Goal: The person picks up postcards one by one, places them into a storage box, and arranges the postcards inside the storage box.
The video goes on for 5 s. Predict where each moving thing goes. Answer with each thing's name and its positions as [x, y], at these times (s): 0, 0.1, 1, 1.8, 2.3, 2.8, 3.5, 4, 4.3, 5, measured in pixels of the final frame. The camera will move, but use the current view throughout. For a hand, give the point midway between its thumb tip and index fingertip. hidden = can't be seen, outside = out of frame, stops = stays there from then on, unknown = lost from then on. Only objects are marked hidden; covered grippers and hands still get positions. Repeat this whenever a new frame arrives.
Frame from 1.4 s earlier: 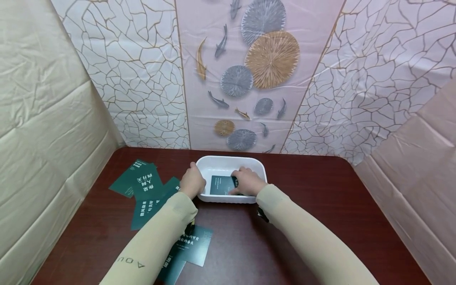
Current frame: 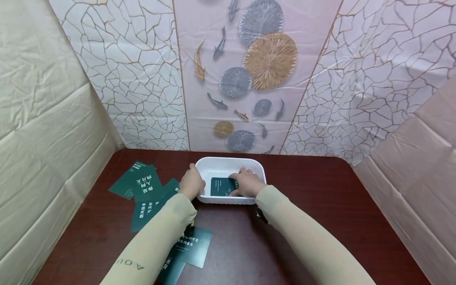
dark green postcard: [228, 187] [228, 186] [248, 192] stops
left hand: [202, 173] [202, 173] [200, 173] [198, 232] [199, 239] [199, 239] [203, 230] [210, 228] [206, 242] [213, 231]
right hand: [233, 185] [234, 180] [262, 172] stops

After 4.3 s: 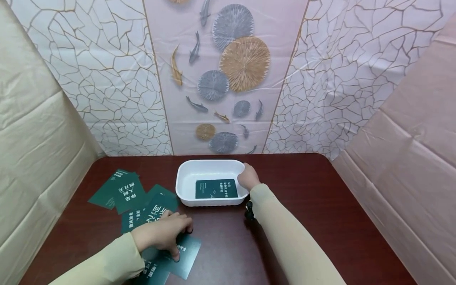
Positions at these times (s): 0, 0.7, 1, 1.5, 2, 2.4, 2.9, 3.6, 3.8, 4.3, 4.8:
dark green postcard with two text lines: [175, 251] [179, 250] [191, 235] [196, 212] [195, 176] [204, 168] [209, 179] [206, 185] [207, 186] [210, 186] [216, 188]
left hand: [190, 245] [197, 233] [206, 216] [205, 194] [199, 162] [205, 153] [216, 163] [210, 176] [209, 177] [208, 179] [212, 179]

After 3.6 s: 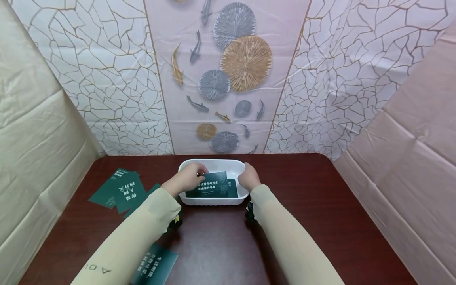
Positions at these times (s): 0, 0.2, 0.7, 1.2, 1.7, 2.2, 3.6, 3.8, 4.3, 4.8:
dark green postcard with two text lines: [207, 184] [208, 186] [210, 186] [216, 188] stops
left hand: [211, 176] [210, 177] [209, 179] [213, 179] [216, 182] [211, 184] [176, 178] [169, 188] [163, 206] [163, 212]

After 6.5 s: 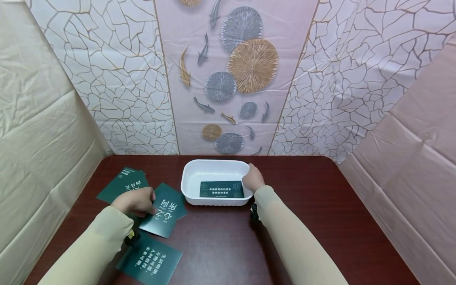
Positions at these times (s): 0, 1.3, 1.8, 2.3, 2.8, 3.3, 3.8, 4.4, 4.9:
dark green postcard with four large characters: [162, 211] [171, 178] [210, 160] [214, 173] [220, 181] [223, 187] stops
left hand: [161, 205] [170, 165] [205, 152] [213, 163] [221, 169] [224, 177] [226, 182] [223, 177] [195, 170]

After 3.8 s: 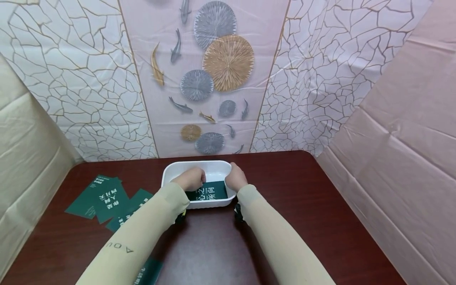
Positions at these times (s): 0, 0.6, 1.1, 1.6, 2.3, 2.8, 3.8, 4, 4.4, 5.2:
dark green postcard with three text lines: [140, 226] [140, 226] [140, 226] [140, 226] [127, 224] [128, 224] [132, 225] [131, 225] [134, 215] [189, 163]
left hand: [208, 183] [205, 179] [174, 173] [150, 202] [143, 214] [142, 214] [138, 210] [137, 208] [137, 197] [185, 154]

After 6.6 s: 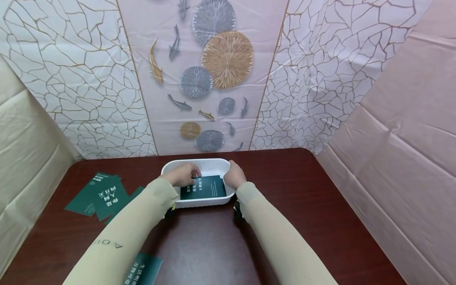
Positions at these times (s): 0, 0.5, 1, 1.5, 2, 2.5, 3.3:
left hand: [203, 180] [203, 181] [202, 182] [202, 183] [201, 184] [190, 171] [141, 197]

